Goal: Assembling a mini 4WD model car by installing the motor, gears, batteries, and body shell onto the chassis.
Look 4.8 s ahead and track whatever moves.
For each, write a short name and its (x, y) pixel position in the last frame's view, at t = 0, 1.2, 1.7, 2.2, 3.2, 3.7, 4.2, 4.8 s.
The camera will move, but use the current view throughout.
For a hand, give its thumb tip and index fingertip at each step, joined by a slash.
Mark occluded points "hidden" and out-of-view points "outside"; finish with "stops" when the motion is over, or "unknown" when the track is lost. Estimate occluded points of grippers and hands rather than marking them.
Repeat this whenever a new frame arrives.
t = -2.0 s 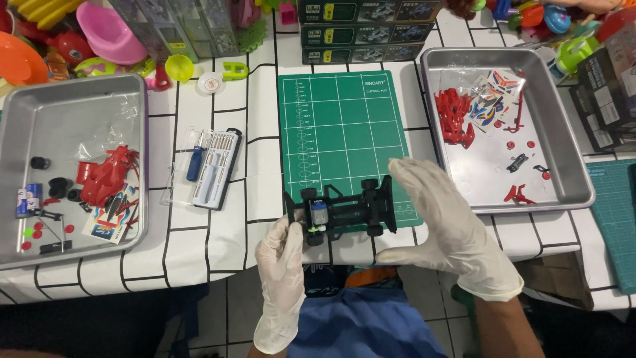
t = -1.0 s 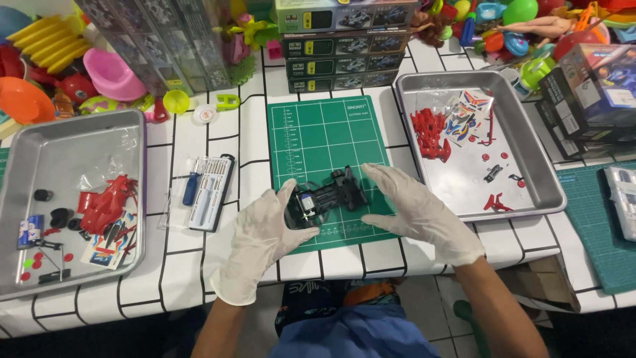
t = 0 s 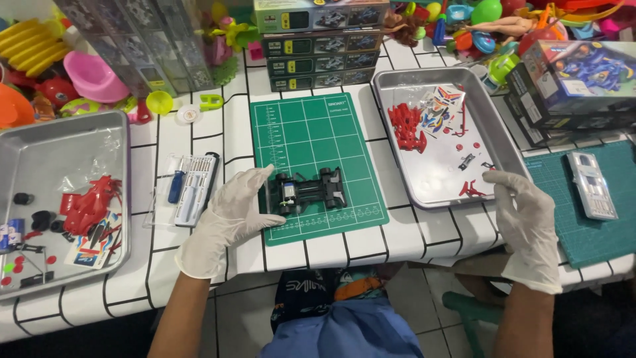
blue and white AA battery: (15, 232) (15, 232) (15, 232) (15, 232) hidden hidden (197, 209) (347, 217)
blue and white AA battery: (3, 237) (3, 237) (3, 237) (3, 237) hidden hidden hidden (325, 236)
left hand: (283, 225)/(271, 169) (304, 215)/(272, 174) (328, 249)/(276, 188) (134, 278)/(114, 273) unknown
right hand: (499, 186)/(486, 178) (470, 167)/(474, 160) (469, 152)/(471, 142) (339, 234)/(327, 222) (337, 194)/(333, 188) (338, 196)/(334, 190) (342, 207)/(333, 196) (353, 212)/(350, 205)

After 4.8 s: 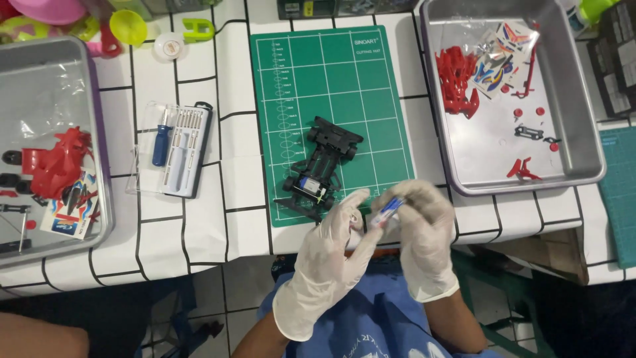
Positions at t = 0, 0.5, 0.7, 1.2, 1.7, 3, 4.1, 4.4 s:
black mini 4WD chassis: (320, 170) (320, 170) (320, 170) (328, 177) (333, 188) (333, 180) stops
blue and white AA battery: (388, 211) (380, 150) (380, 145) (389, 140) (381, 151) (327, 157) (332, 166) (333, 168)
blue and white AA battery: (355, 225) (310, 160) (295, 138) (288, 141) stops
left hand: (368, 231)/(362, 195) (286, 143)/(288, 119) (299, 155)/(291, 120) (339, 232)/(302, 184) (342, 233)/(310, 200) (352, 227)/(310, 183) (349, 226)/(311, 189) (350, 223)/(312, 188)
right hand: (394, 202)/(392, 193) (382, 159)/(379, 141) (390, 157)/(384, 141) (398, 139)/(399, 120) (376, 158)/(384, 124) (331, 157)/(325, 141) (341, 162)/(334, 152) (348, 168)/(334, 157)

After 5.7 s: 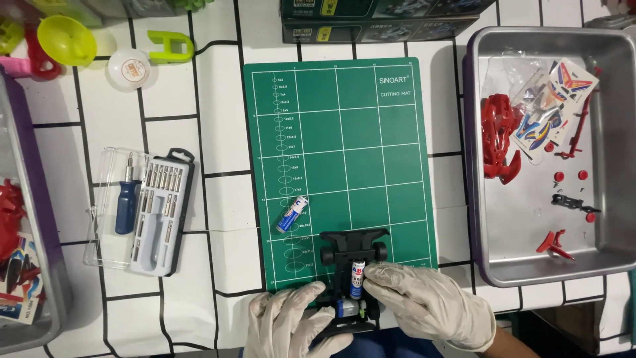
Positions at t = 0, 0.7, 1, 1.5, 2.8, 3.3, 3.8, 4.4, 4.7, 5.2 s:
black mini 4WD chassis: (353, 283) (349, 285) (347, 294) (346, 285) (346, 270) (345, 276) stops
blue and white AA battery: (357, 279) (354, 258) stops
blue and white AA battery: (292, 214) (292, 214) (286, 213) (470, 296) (384, 273) (346, 264) (339, 274) (342, 263) stops
left hand: (352, 332)/(328, 315) (361, 339)/(322, 298) (358, 342)/(316, 293) (354, 340)/(320, 286) (358, 325)/(322, 277) (363, 331)/(320, 284) (359, 328)/(321, 285) (368, 332)/(321, 298) (366, 334)/(320, 300) (362, 335)/(325, 299)
right hand: (398, 293)/(369, 282) (345, 247)/(319, 222) (294, 225)/(293, 219) (471, 323)/(470, 267) (393, 293)/(393, 294) (349, 261)/(348, 253) (331, 277)/(333, 264) (340, 280)/(343, 277) (349, 298)/(330, 278) (344, 299)/(339, 288)

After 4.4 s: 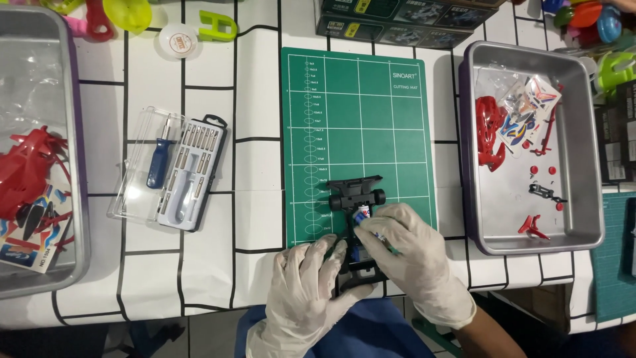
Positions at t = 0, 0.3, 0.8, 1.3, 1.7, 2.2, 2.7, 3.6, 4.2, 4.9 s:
black mini 4WD chassis: (356, 234) (357, 233) (357, 233) (357, 233) (356, 235) (357, 236) (358, 235) (357, 235) (363, 238) (376, 246)
blue and white AA battery: (358, 222) (352, 223) (355, 226) (355, 227) (353, 231) (355, 230) (354, 229) (353, 228) (363, 234) (395, 259)
left hand: (380, 283)/(339, 250) (378, 286)/(338, 254) (373, 289)/(343, 250) (373, 292)/(340, 229) (374, 295)/(341, 230) (369, 296)/(340, 229) (368, 294)/(339, 229) (371, 293)/(339, 231) (378, 300)/(363, 233) (370, 299)/(372, 236)
right hand: (357, 235)/(362, 228) (365, 250)/(352, 226) (359, 253)/(357, 239) (356, 249)/(363, 246) (355, 253)/(364, 251) (360, 249)/(364, 233) (358, 250)/(356, 240) (361, 247)/(357, 241) (407, 249)/(404, 234) (608, 221)/(599, 202)

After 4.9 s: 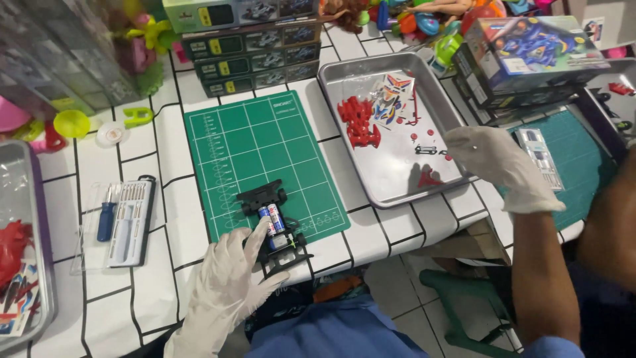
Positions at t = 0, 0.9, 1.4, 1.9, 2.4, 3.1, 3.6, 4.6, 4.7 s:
black mini 4WD chassis: (274, 227) (272, 230) (268, 232) (266, 232) (264, 228) (258, 224) (265, 222) (274, 208) (274, 208)
small black battery clip: (425, 150) (265, 219) (265, 220) (268, 223) (261, 220) (259, 214) (265, 211) stops
left hand: (289, 275)/(263, 217) (288, 275)/(245, 232) (276, 268)/(243, 237) (272, 268)/(241, 238) (256, 282)/(238, 233) (238, 269)/(239, 216) (259, 270)/(237, 226) (296, 258)/(248, 224) (291, 261)/(244, 226)
right hand: (450, 149)/(445, 139) (260, 218)/(255, 220) (262, 217)/(248, 219) (273, 224)/(261, 220) (270, 223)/(254, 225) (271, 218)/(244, 214) (296, 205)/(261, 175) (421, 164)/(409, 138) (428, 158)/(417, 130)

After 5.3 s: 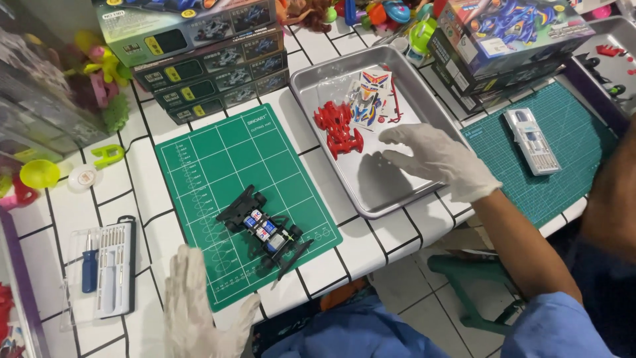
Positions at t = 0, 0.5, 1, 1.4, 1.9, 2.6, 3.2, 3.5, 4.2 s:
black mini 4WD chassis: (264, 232) (268, 237) (261, 244) (254, 248) stops
red car body shell: (338, 128) (366, 167) (367, 172) (367, 172) (368, 165) (375, 157) (387, 169) (301, 263) (263, 270)
small red forked plastic part: (412, 171) (412, 171) (412, 171) (412, 171) (412, 171) (412, 171) (412, 171) (412, 171) (415, 153)
left hand: (270, 294)/(213, 246) (287, 293)/(254, 202) (250, 262)/(246, 208) (253, 285)/(216, 224) (247, 296)/(208, 239) (248, 293)/(215, 247) (273, 303)/(271, 263) (295, 272)/(299, 251) (266, 284)/(259, 260)
right hand: (386, 157)/(379, 136) (397, 166)/(380, 161) (378, 124)/(380, 118) (381, 160)/(378, 133) (387, 158)/(359, 156) (396, 176)/(383, 163) (403, 208)/(399, 162) (392, 244)/(377, 215) (420, 161)/(412, 153)

